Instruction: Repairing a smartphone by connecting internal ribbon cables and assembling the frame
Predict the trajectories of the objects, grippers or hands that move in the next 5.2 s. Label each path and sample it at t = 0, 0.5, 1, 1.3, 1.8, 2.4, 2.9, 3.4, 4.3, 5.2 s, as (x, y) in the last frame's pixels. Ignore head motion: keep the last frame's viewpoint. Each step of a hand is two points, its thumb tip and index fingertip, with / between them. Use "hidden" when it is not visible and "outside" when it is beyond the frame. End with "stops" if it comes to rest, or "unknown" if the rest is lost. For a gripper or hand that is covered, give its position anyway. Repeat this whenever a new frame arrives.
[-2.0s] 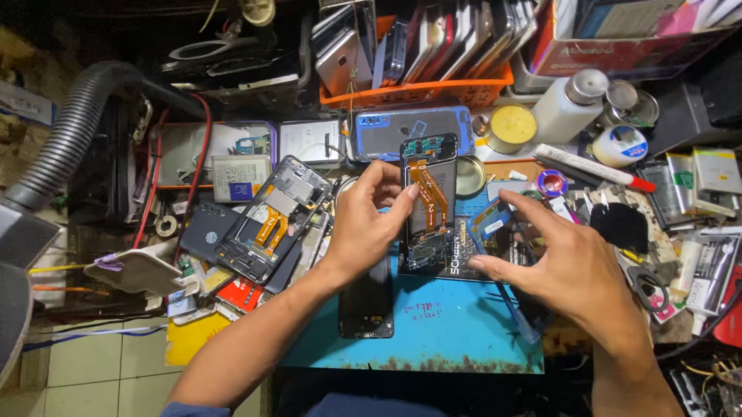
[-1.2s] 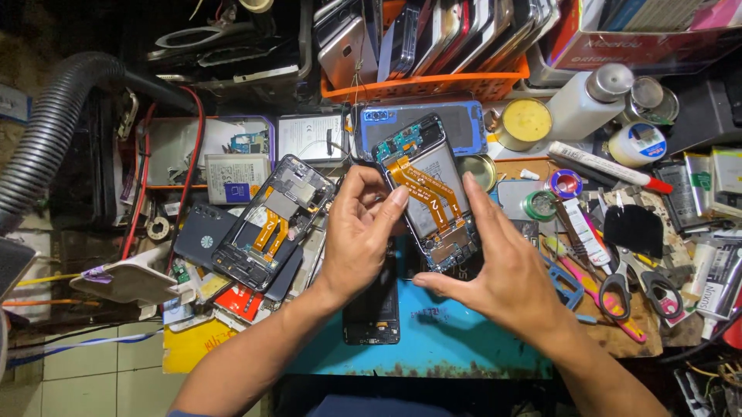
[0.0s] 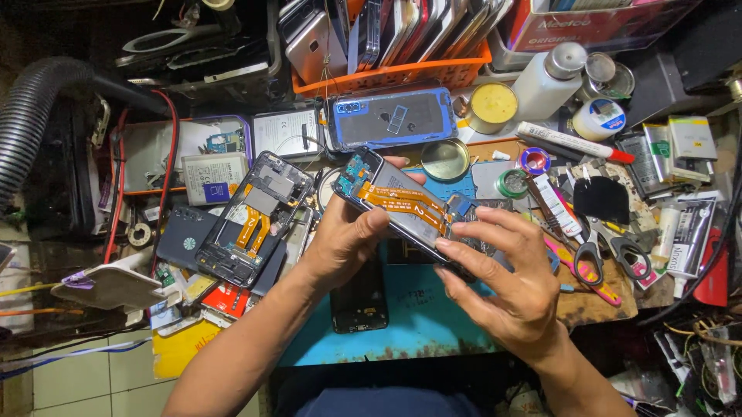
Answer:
smartphone body with black screen and orange ribbon cables: (406, 211) (407, 209) (402, 198) (402, 197) (402, 201) (403, 210) (411, 218) (417, 217) (422, 221) (443, 225)
blue phone mid-frame: (552, 259) (552, 259) (492, 237) (486, 234) (497, 223) (431, 212) (417, 216) (424, 215) (435, 218) (445, 218)
left hand: (384, 215)/(401, 165) (387, 211)/(399, 164) (385, 212)/(386, 153) (385, 211)/(388, 152) (387, 226)/(390, 152) (429, 270)/(418, 165) (429, 275)/(417, 175) (440, 267)/(415, 174) (452, 258)/(410, 172) (418, 236)/(422, 212)
right hand: (441, 264)/(445, 245) (442, 255)/(441, 239) (482, 270)/(498, 204) (481, 269)/(498, 210) (493, 258)/(511, 197) (440, 265)/(445, 209) (425, 271)/(427, 225) (440, 273)/(460, 229) (441, 256)/(455, 240) (483, 230)/(487, 209)

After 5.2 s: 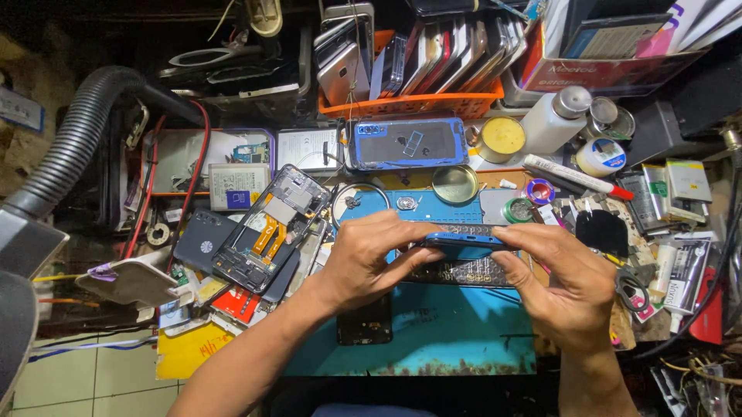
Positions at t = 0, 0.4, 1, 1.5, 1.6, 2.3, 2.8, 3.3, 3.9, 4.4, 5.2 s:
smartphone body with black screen and orange ribbon cables: (458, 246) (465, 252) (462, 252) (461, 249) (458, 243) (435, 237) (433, 243) (437, 242) (441, 239) (441, 246) (439, 263)
blue phone mid-frame: (461, 239) (467, 246) (462, 246) (464, 233) (459, 224) (440, 227) (435, 232) (438, 229) (444, 220) (439, 243) (439, 263)
left hand: (434, 255)/(439, 232) (437, 259)/(445, 239) (439, 260)/(446, 241) (435, 244)/(437, 225) (431, 242)/(433, 220) (447, 235)/(452, 212) (448, 239)/(455, 222) (437, 233)/(442, 216) (435, 220)/(445, 199) (426, 216)/(426, 194) (431, 226)/(430, 214)
right hand: (496, 253)/(501, 233) (496, 260)/(501, 236) (476, 268)/(477, 232) (495, 254)/(500, 220) (492, 248)/(499, 223) (455, 245)/(458, 228) (454, 243)/(455, 236) (459, 245)/(456, 237) (462, 246)/(462, 222) (475, 242)/(473, 225) (475, 257)/(472, 236)

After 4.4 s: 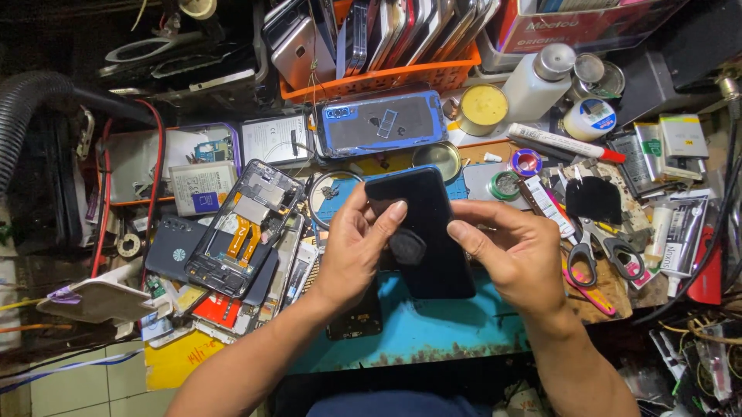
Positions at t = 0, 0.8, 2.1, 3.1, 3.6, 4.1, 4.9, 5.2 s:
smartphone body with black screen and orange ribbon cables: (420, 233) (420, 250) (420, 240) (465, 242) (469, 244) (447, 248) (402, 253) (421, 252)
blue phone mid-frame: (417, 229) (420, 250) (420, 240) (473, 234) (473, 236) (447, 241) (401, 248) (426, 246)
left hand: (401, 202)/(400, 178) (409, 212)/(408, 198) (410, 212)/(407, 191) (449, 248)/(451, 227) (452, 249)/(453, 229) (439, 259)/(428, 215) (401, 260)/(398, 245) (401, 263)/(399, 242)
right hand: (455, 225)/(452, 207) (458, 240)/(454, 218) (455, 238)/(456, 212) (499, 238)/(498, 222) (495, 241)/(490, 227) (476, 245)/(469, 231) (421, 252)/(414, 242) (497, 206)/(493, 175)

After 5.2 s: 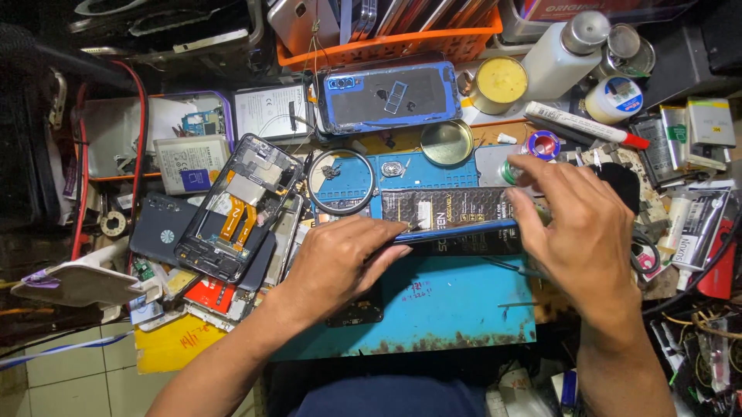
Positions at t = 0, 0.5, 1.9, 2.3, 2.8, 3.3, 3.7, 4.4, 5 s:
smartphone body with black screen and orange ribbon cables: (429, 240) (421, 240) (481, 242) (478, 248) (477, 250) (474, 243) (475, 263) (470, 227) (429, 214)
blue phone mid-frame: (435, 233) (421, 233) (482, 236) (479, 242) (478, 245) (473, 238) (476, 259) (470, 221) (437, 201)
left hand: (407, 251)/(405, 228) (406, 248)/(407, 227) (455, 251)/(468, 226) (472, 255)/(481, 238) (470, 257)/(476, 238) (458, 251)/(472, 225) (472, 267)/(485, 245) (452, 236)/(462, 213) (415, 196)/(403, 164)
right hand: (513, 191)/(512, 158) (441, 241)/(439, 227) (523, 248)/(530, 227) (509, 256)/(507, 231) (504, 256)/(499, 238) (500, 255)/(492, 219) (492, 266)/(485, 240) (503, 232)/(513, 208) (451, 232)/(458, 211)

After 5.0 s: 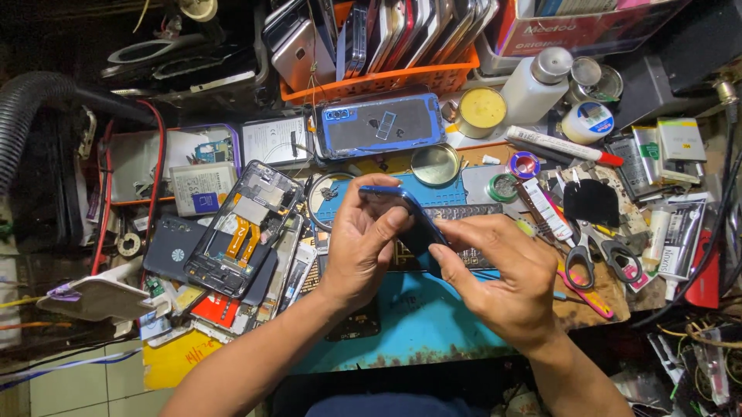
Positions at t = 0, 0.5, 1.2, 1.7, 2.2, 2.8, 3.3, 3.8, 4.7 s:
smartphone body with black screen and orange ribbon cables: (415, 228) (411, 230) (411, 227) (407, 224) (410, 226) (411, 203) (409, 214) (416, 226) (408, 231)
blue phone mid-frame: (422, 217) (418, 220) (419, 217) (415, 214) (415, 214) (411, 203) (398, 223) (416, 224) (405, 225)
left hand: (402, 212)/(392, 185) (395, 212)/(389, 186) (386, 204)/(381, 177) (384, 198)/(374, 175) (392, 202)/(380, 176) (354, 184)/(378, 155) (383, 212)/(363, 153) (388, 215)/(383, 197) (400, 228)/(403, 210)
right hand: (435, 244)/(440, 225) (430, 239)/(430, 224) (432, 238)/(439, 219) (425, 230)/(423, 211) (420, 234)/(410, 203) (437, 218)/(434, 168) (416, 279)/(408, 185) (421, 251)/(417, 215) (412, 232)/(410, 224)

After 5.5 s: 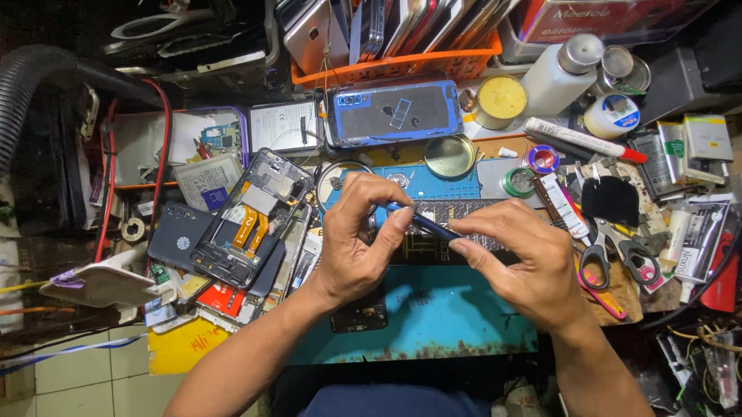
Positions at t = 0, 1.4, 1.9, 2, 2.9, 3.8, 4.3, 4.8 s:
smartphone body with black screen and orange ribbon cables: (431, 228) (399, 159) (394, 149) (396, 149) (392, 167) (393, 171) (386, 173) (384, 173)
blue phone mid-frame: (431, 226) (399, 159) (394, 149) (396, 149) (392, 167) (393, 171) (386, 173) (384, 173)
left hand: (405, 212)/(407, 202) (364, 167)/(381, 154) (350, 172)/(368, 154) (346, 163)/(377, 143) (343, 174)/(401, 173) (347, 184)/(403, 175) (337, 175)/(406, 176) (337, 173)/(406, 179)
right hand: (456, 236)/(452, 228) (426, 177)/(422, 122) (418, 175)/(418, 134) (420, 180)/(424, 138) (417, 184)/(408, 146) (385, 236)/(404, 141) (405, 230)/(406, 149) (404, 245)/(400, 145)

